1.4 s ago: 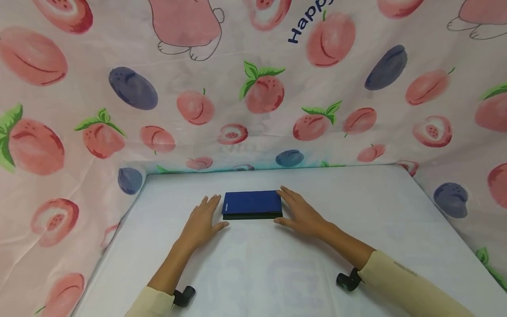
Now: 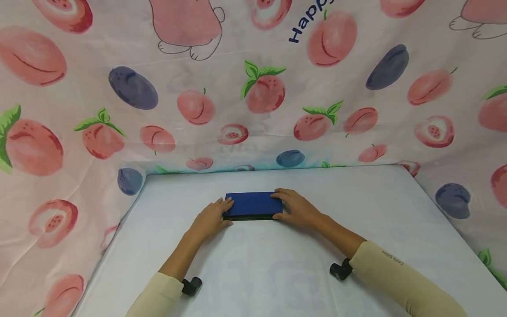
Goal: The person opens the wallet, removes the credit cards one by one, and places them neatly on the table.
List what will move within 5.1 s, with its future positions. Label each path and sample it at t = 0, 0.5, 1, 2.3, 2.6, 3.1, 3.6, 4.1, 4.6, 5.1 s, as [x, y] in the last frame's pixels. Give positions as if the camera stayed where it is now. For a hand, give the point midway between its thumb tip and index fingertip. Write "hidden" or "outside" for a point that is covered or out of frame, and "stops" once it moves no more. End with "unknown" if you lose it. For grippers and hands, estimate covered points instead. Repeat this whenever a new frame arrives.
left hand: [235, 212] [234, 218] [234, 214] [227, 181] [231, 187] [236, 204] [237, 206] stops
right hand: [273, 206] [274, 211] [274, 208] [279, 192] [279, 194] [277, 199] [275, 202] [275, 203] [264, 211] [264, 212]

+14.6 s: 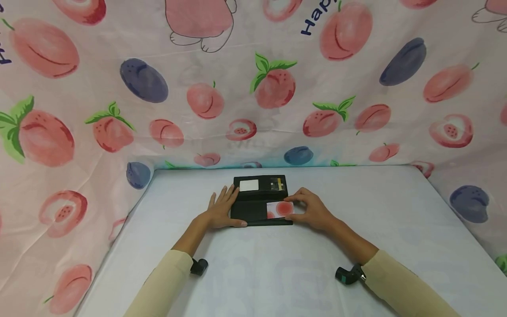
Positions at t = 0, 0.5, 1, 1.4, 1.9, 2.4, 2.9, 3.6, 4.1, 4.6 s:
red and white credit card: [280, 210] [286, 205] [290, 201] [292, 198] [295, 193] [299, 187] [300, 186] stops
right hand: [285, 210] [292, 206] [295, 202] [297, 198] [300, 193] [304, 188] [306, 185] [307, 182] stops

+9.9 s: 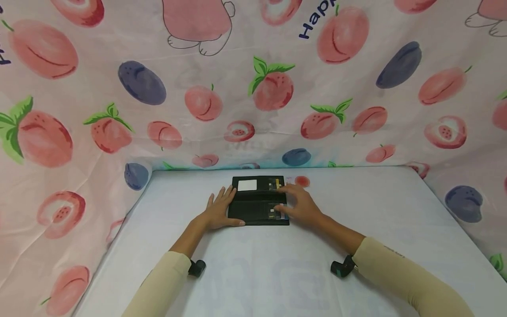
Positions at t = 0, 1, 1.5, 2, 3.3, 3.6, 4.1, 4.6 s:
right hand: [277, 200] [273, 209] [273, 210] [273, 211] [276, 210] stops

